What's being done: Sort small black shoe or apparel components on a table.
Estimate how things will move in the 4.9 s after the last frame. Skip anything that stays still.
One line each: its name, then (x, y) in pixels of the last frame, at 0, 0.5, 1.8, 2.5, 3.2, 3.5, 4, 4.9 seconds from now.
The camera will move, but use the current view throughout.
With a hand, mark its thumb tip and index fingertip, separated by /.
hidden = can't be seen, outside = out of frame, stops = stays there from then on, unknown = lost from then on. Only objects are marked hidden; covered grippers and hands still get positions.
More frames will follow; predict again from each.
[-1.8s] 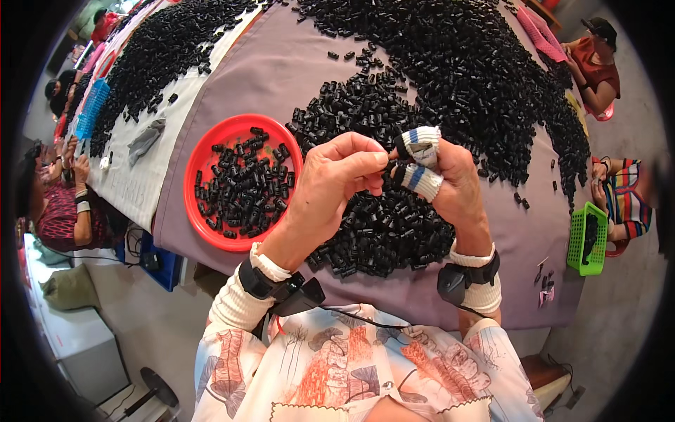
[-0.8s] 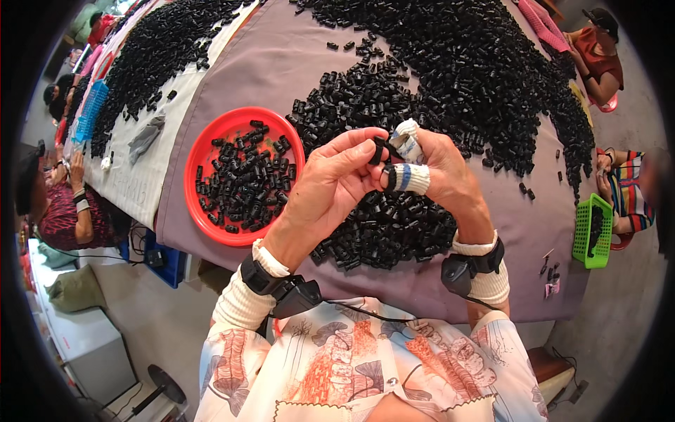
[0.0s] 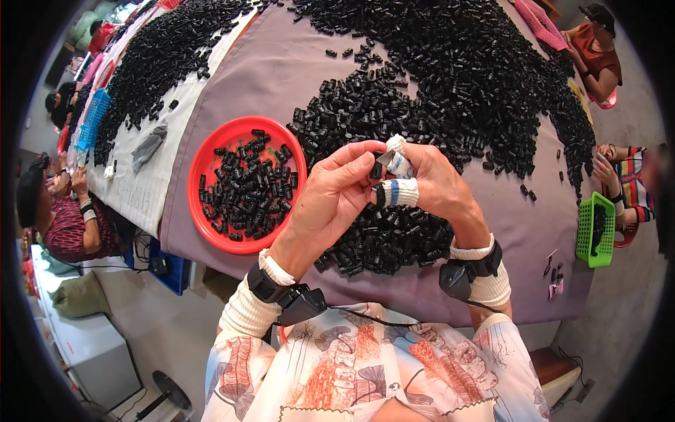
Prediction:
small trimming blade with wrapped handle: (387, 160) (389, 163) (389, 161) (421, 166) (385, 167) stops
small black plastic piece: (377, 168) (378, 167) (372, 174) (393, 173) (358, 175) (362, 177) (366, 179) (367, 180)
left hand: (364, 152)/(381, 143) (365, 154)/(380, 146) (357, 158)/(366, 149) (374, 159)/(382, 148) (344, 169)/(353, 146) (357, 172)/(357, 149) (360, 173)/(362, 153) (356, 173)/(367, 156)
right hand: (375, 194)/(386, 174) (374, 195)/(389, 174) (374, 189)/(379, 150) (392, 193)/(390, 160) (366, 195)/(364, 154) (368, 196)/(365, 158) (368, 194)/(369, 164) (365, 200)/(376, 175)

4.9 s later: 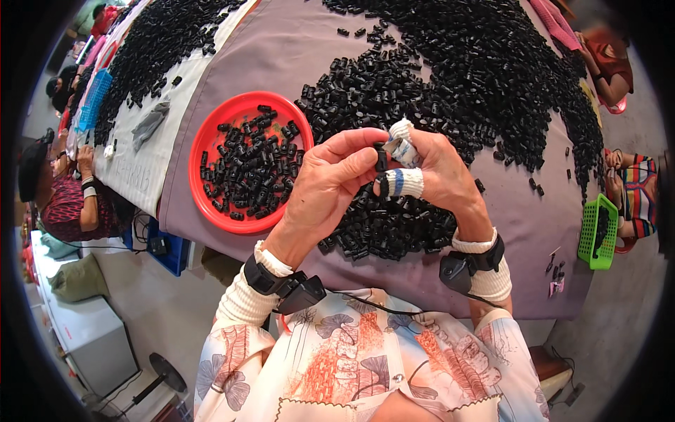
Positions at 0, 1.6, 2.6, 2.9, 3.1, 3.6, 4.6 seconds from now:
small trimming blade with wrapped handle: (393, 147) (392, 155) (431, 141) (425, 145) (425, 146) (415, 147) (438, 142)
left hand: (369, 152)/(381, 135) (371, 155)/(383, 140) (361, 179)/(362, 170) (365, 177)/(366, 170) (364, 175)/(365, 165) (357, 179)/(360, 167) (401, 164)/(402, 152)
right hand: (377, 181)/(389, 155) (377, 186)/(387, 170) (424, 155)/(423, 159) (413, 164)/(421, 162) (412, 165)/(420, 163) (403, 170)/(408, 160) (416, 163)/(412, 147)

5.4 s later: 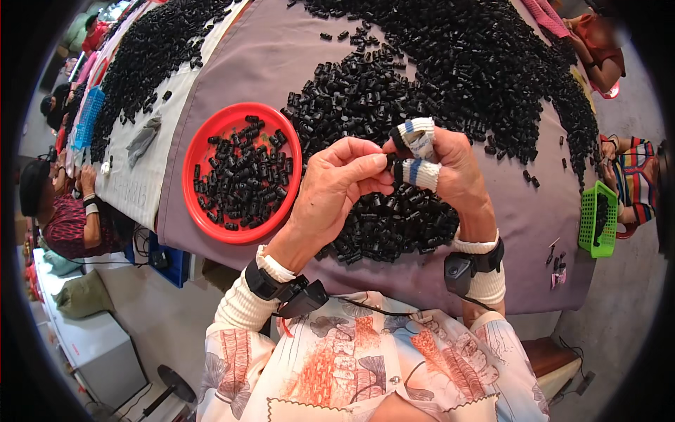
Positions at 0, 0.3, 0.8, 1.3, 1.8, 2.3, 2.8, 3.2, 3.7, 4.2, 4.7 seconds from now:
small trimming blade with wrapped handle: (417, 141) (416, 139) (418, 138) (420, 130) (396, 139) (394, 140) (392, 145) (387, 134) (375, 135) (376, 136) (369, 138)
small black plastic piece: (390, 161) (387, 163) (389, 164) (368, 148) (373, 146) (377, 148) (376, 153) (354, 146) (359, 147) (352, 144) (356, 149)
left hand: (375, 159)/(380, 153) (373, 161)/(381, 152) (375, 158)/(379, 154) (347, 141)/(369, 134) (353, 139)/(372, 128) (359, 141)/(372, 142) (362, 148)/(370, 142) (338, 139)/(359, 128) (344, 137)/(361, 125) (334, 136)/(352, 122) (339, 137)/(356, 126)
right hand: (398, 166)/(391, 147) (403, 164)/(393, 147) (401, 165)/(392, 146) (397, 153)/(393, 130) (382, 163)/(382, 122) (378, 164)/(379, 131) (375, 168)/(377, 134) (373, 160)/(383, 140) (359, 167)/(372, 152) (359, 173)/(377, 154) (357, 177)/(370, 157)

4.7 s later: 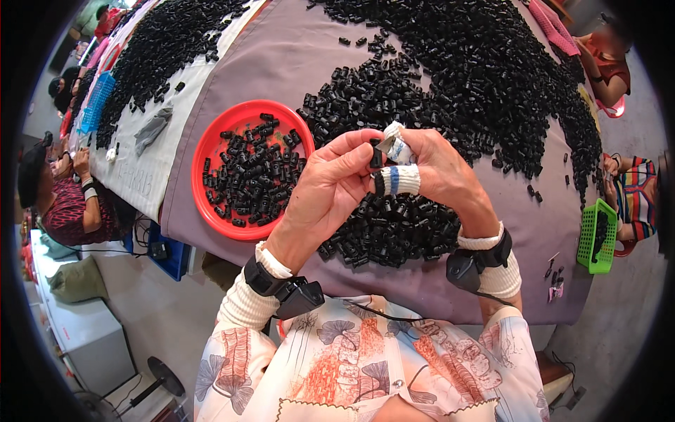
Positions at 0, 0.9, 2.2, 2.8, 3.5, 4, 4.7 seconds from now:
small trimming blade with wrapped handle: (388, 145) (396, 147) (435, 133) (425, 145) (408, 143) (402, 149) (410, 147)
small black plastic piece: hidden hidden hidden (387, 169) (374, 154) stops
left hand: (361, 142)/(377, 132) (364, 145)/(379, 134) (324, 166)/(326, 158) (390, 177)/(385, 164) (369, 161)/(371, 132) (360, 149)/(368, 132) (363, 153)/(375, 133)
right hand: (375, 181)/(386, 163) (379, 178)/(391, 165) (429, 148)/(429, 151) (417, 169)/(415, 156) (386, 170)/(388, 145) (378, 177)/(381, 146) (383, 175)/(388, 147)

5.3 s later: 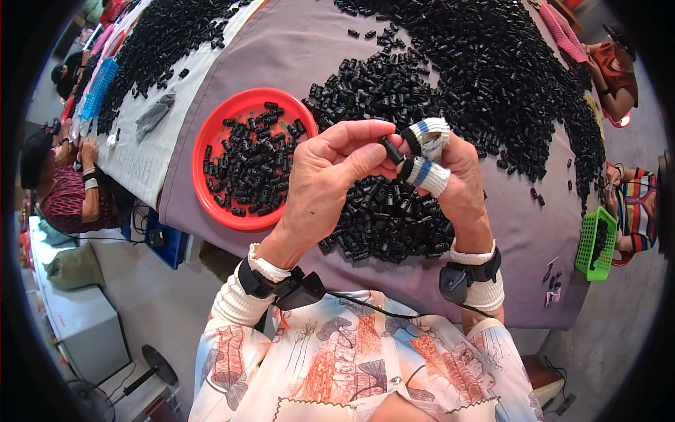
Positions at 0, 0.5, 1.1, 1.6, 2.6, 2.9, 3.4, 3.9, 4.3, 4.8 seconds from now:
small trimming blade with wrapped handle: (428, 142) (431, 149) (418, 138) (401, 148) (405, 148) (402, 148) (402, 149) (436, 130) (438, 136) (434, 137)
left hand: (378, 147)/(387, 127) (385, 145)/(393, 130) (370, 146)/(385, 123) (373, 146)/(390, 127) (382, 148)/(384, 129) (383, 152)/(383, 135) (378, 153)/(383, 140) (239, 144)/(245, 136) (367, 162)/(365, 151) (380, 149)/(377, 144)
right hand: (399, 169)/(402, 143) (402, 170)/(404, 145) (391, 167)/(404, 146) (383, 183)/(398, 164) (388, 173)/(398, 135) (386, 174)/(396, 137) (382, 174)/(394, 139) (414, 147)/(418, 134) (424, 156)/(425, 145) (419, 157)/(420, 145)

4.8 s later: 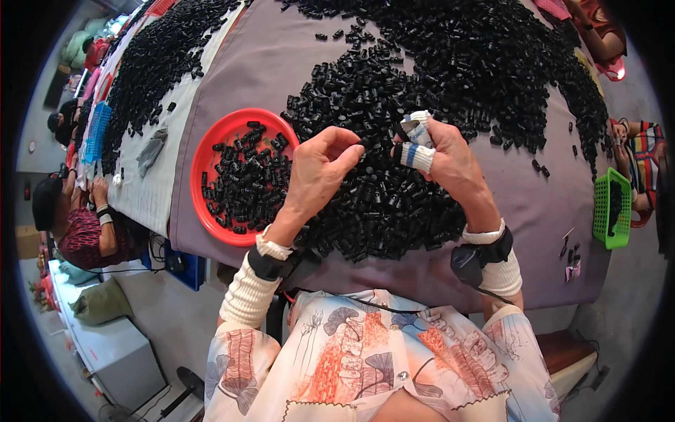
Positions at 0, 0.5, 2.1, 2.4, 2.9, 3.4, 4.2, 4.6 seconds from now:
small trimming blade with wrapped handle: (409, 128) (394, 136) (375, 139) (371, 146) (375, 148) (376, 153) stops
small black plastic piece: (361, 146) (360, 152) (354, 153) (355, 157) (364, 161) (363, 166) stops
left hand: (358, 150)/(355, 145) (342, 149)/(346, 132) (341, 152)/(352, 127) (343, 156)/(354, 131) (348, 153)/(361, 133) (350, 154)/(365, 136) stops
right hand: (396, 152)/(397, 139) (368, 163)/(369, 145) (355, 173)/(370, 147) (356, 183)/(371, 160) (362, 185)/(371, 161) (363, 186)/(373, 165) (363, 189)/(379, 169) (362, 188)/(373, 170)

